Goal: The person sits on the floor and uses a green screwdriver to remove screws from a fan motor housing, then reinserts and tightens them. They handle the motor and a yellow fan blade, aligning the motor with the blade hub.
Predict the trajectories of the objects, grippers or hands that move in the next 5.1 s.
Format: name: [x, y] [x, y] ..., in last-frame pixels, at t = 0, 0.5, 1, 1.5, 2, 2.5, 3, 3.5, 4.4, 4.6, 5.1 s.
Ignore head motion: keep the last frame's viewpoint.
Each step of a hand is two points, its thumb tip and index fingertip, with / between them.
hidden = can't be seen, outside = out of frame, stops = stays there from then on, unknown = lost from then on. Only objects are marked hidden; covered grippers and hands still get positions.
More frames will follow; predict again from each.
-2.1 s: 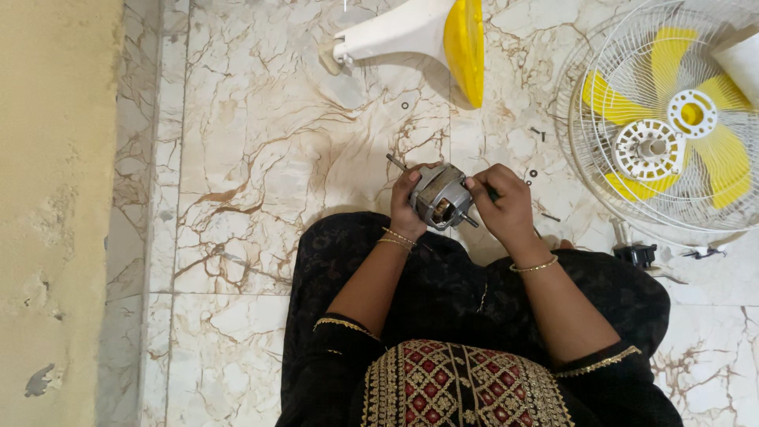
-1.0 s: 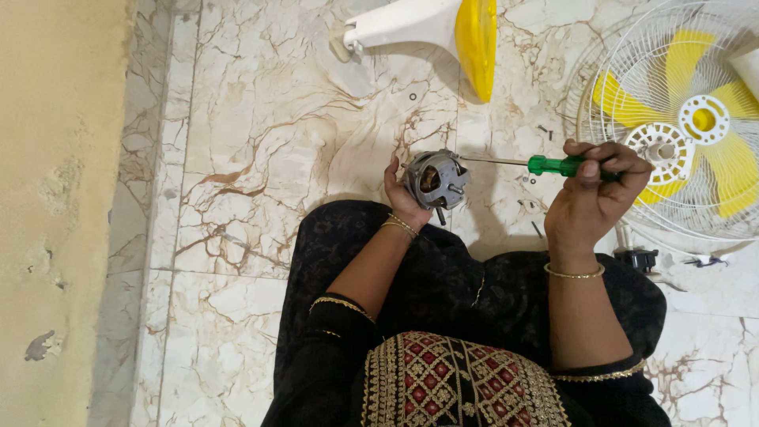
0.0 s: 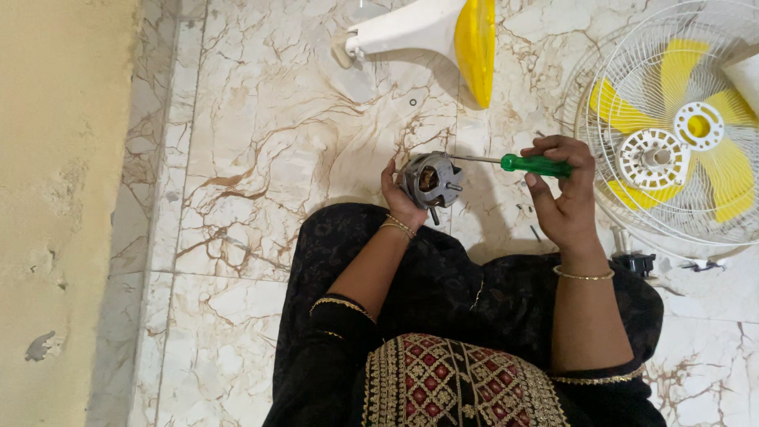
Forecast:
grey metal fan motor: [432, 180] [428, 176] [425, 170] [415, 164] [410, 161] [397, 161] [397, 159] [400, 161] [409, 156] [418, 157] [421, 160]
green-handled screwdriver: [517, 163] [527, 151] [525, 150] [513, 155] [511, 153] [498, 157] [496, 158] [500, 156] [515, 150] [513, 163] [519, 157]
left hand: [389, 162]/[418, 157] [386, 157]/[412, 150] [381, 155]/[402, 148] [371, 154]/[391, 145] [369, 152]/[388, 139] [356, 152]/[378, 137] [356, 151]/[378, 135] [362, 151]/[384, 136] [366, 145]/[388, 131] [376, 144]/[401, 130] [379, 145]/[404, 133]
right hand: [527, 176]/[552, 156] [539, 161]/[570, 135] [542, 159]/[567, 143] [531, 157]/[547, 150] [537, 154]/[545, 154] [521, 161]/[525, 163] [521, 166]/[521, 164] [514, 172]/[523, 161] [532, 167]/[559, 149] [534, 174]/[564, 161] [548, 164]/[581, 153]

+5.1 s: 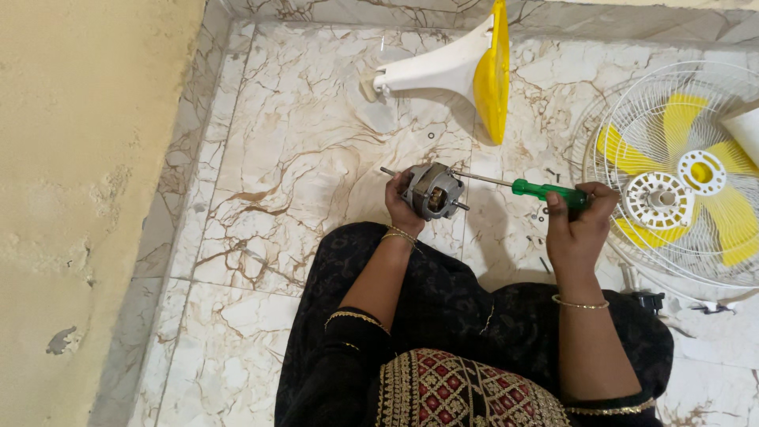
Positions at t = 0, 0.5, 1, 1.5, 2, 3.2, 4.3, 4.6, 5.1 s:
right hand: [551, 196]/[581, 188] [554, 193]/[571, 188] [554, 193]/[571, 176] [550, 197]/[568, 179] [543, 192]/[561, 183] [545, 188]/[554, 187] [539, 184]/[570, 174] [541, 190]/[552, 194] [552, 184]/[556, 190]

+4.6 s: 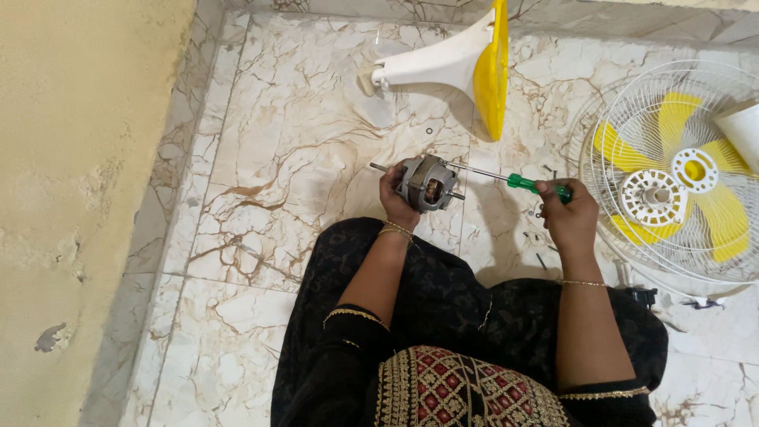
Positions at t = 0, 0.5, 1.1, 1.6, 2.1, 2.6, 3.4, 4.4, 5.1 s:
right hand: [540, 187]/[551, 191] [552, 181]/[555, 188] [550, 184]/[554, 198] [534, 186]/[542, 199] [536, 186]/[557, 190] [534, 188]/[555, 187] [548, 180]/[549, 196] [529, 191]/[544, 179] [522, 199]/[544, 184]

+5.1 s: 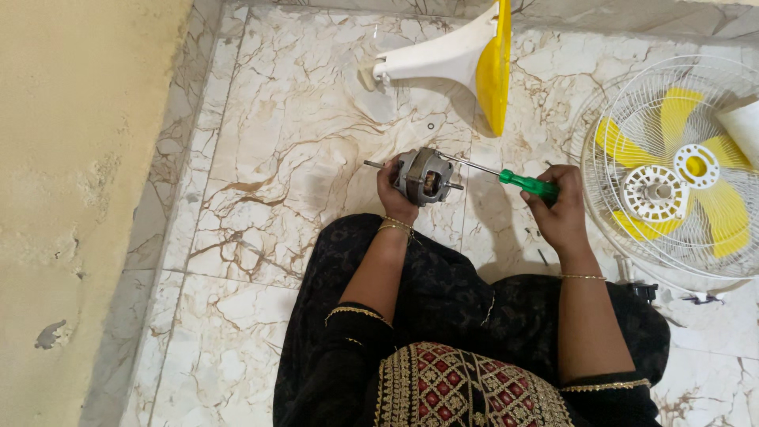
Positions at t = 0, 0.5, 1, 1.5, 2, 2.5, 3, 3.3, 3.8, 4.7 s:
green-handled screwdriver: [511, 178] [518, 184] [516, 176] [511, 181] [509, 180] [510, 181] [511, 178] [512, 183] [508, 190] [490, 194]
right hand: [523, 195]/[545, 179] [539, 185]/[541, 203] [532, 186]/[555, 179] [531, 181]/[537, 190] [527, 186]/[535, 198] [524, 188]/[536, 195] [524, 192]/[542, 182] [524, 197]/[537, 188] [522, 202]/[528, 198] [493, 209]/[506, 202]

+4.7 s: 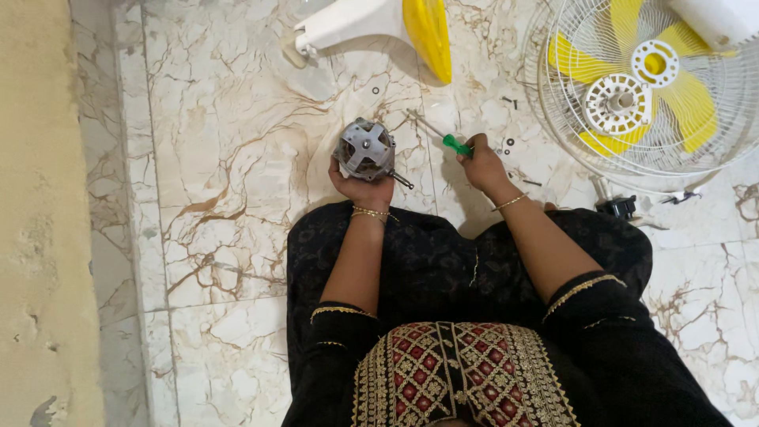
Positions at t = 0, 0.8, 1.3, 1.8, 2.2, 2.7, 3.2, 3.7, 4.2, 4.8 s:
grey metal fan motor: [366, 151] [389, 151] [401, 163] [402, 161] [393, 154] [393, 151] stops
green-handled screwdriver: [452, 142] [437, 175] stops
long metal screw: [533, 183] hidden hidden hidden [446, 136] [426, 158] [422, 160] [413, 157] stops
left hand: [330, 156]/[351, 130] [351, 148]/[391, 123] [367, 145]/[411, 130] [364, 150]/[415, 131] [355, 148]/[400, 129] [354, 143]/[380, 133] stops
right hand: [459, 156]/[472, 145] [525, 172]/[534, 159] [530, 177]/[541, 173] [532, 153]/[546, 148] [457, 139]/[452, 133] [435, 160]/[437, 150] [427, 163]/[429, 156] [422, 166]/[418, 161] stops

